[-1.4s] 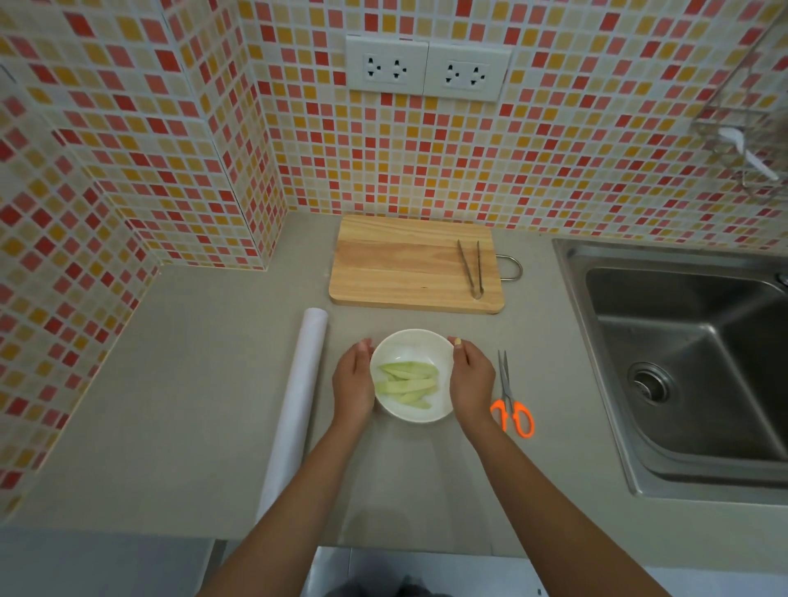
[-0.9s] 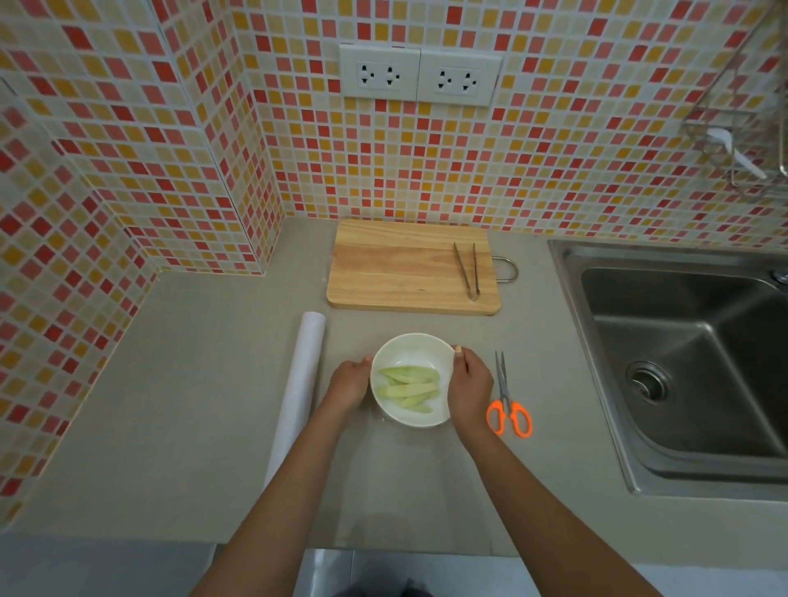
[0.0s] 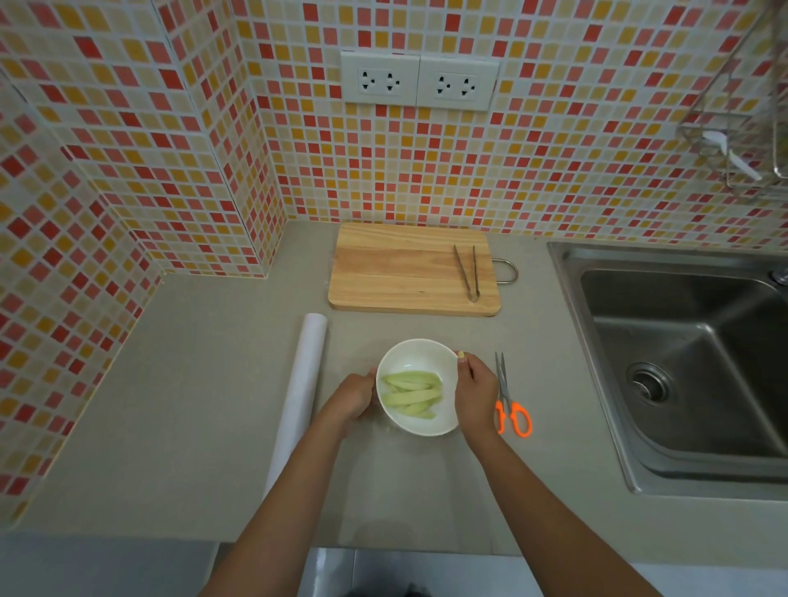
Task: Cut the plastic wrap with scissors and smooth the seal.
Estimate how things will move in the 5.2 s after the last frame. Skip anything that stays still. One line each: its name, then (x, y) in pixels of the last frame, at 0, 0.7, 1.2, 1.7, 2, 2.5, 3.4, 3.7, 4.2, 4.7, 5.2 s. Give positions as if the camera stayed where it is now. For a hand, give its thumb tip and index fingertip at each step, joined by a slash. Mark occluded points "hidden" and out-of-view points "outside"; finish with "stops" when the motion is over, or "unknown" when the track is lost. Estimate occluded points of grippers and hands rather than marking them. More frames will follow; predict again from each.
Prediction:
left hand: (375, 364)/(376, 397) (347, 349)/(351, 365) (351, 362)/(366, 365) (367, 351)/(372, 332) (377, 346)/(382, 336) (364, 342)/(381, 335) (361, 344)/(383, 344) (366, 337)/(396, 360) (332, 358)/(359, 353) (363, 354)/(385, 363) (378, 318)/(403, 334)
right hand: (464, 361)/(455, 378) (463, 361)/(451, 369) (463, 362)/(451, 375) (440, 342)/(426, 339) (448, 335)/(423, 357) (438, 330)/(419, 335) (435, 335)/(410, 353) (440, 342)/(426, 368) (438, 345)/(422, 345) (431, 345)/(414, 358) (448, 341)/(431, 356)

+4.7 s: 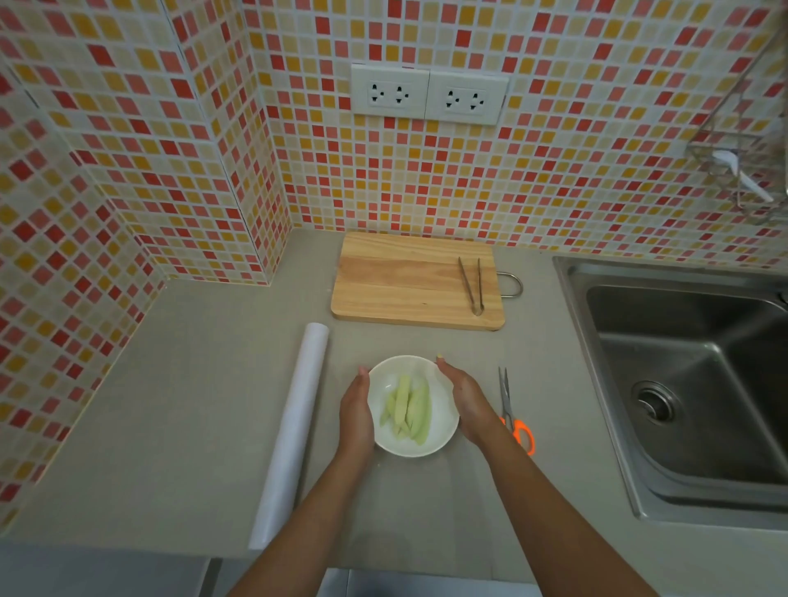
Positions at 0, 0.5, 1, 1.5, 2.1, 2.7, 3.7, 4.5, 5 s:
white bowl of green slices covered in plastic wrap: (412, 405) (417, 394) (418, 386) (419, 384) (418, 380) (417, 385) (418, 372) stops
left hand: (365, 366)/(386, 376) (381, 330)/(406, 347) (356, 332)/(395, 345) (368, 352)/(392, 349) (345, 355)/(374, 347) (366, 349)/(393, 359) (351, 344)/(386, 347) (354, 349)/(387, 343) (370, 347)/(394, 343)
right hand: (434, 359)/(416, 372) (451, 356)/(434, 371) (462, 357)/(442, 367) (462, 354)/(442, 357) (466, 359)/(445, 362) (459, 355)/(435, 363) (464, 350)/(443, 355) (467, 352)/(445, 355) (466, 365)/(450, 363)

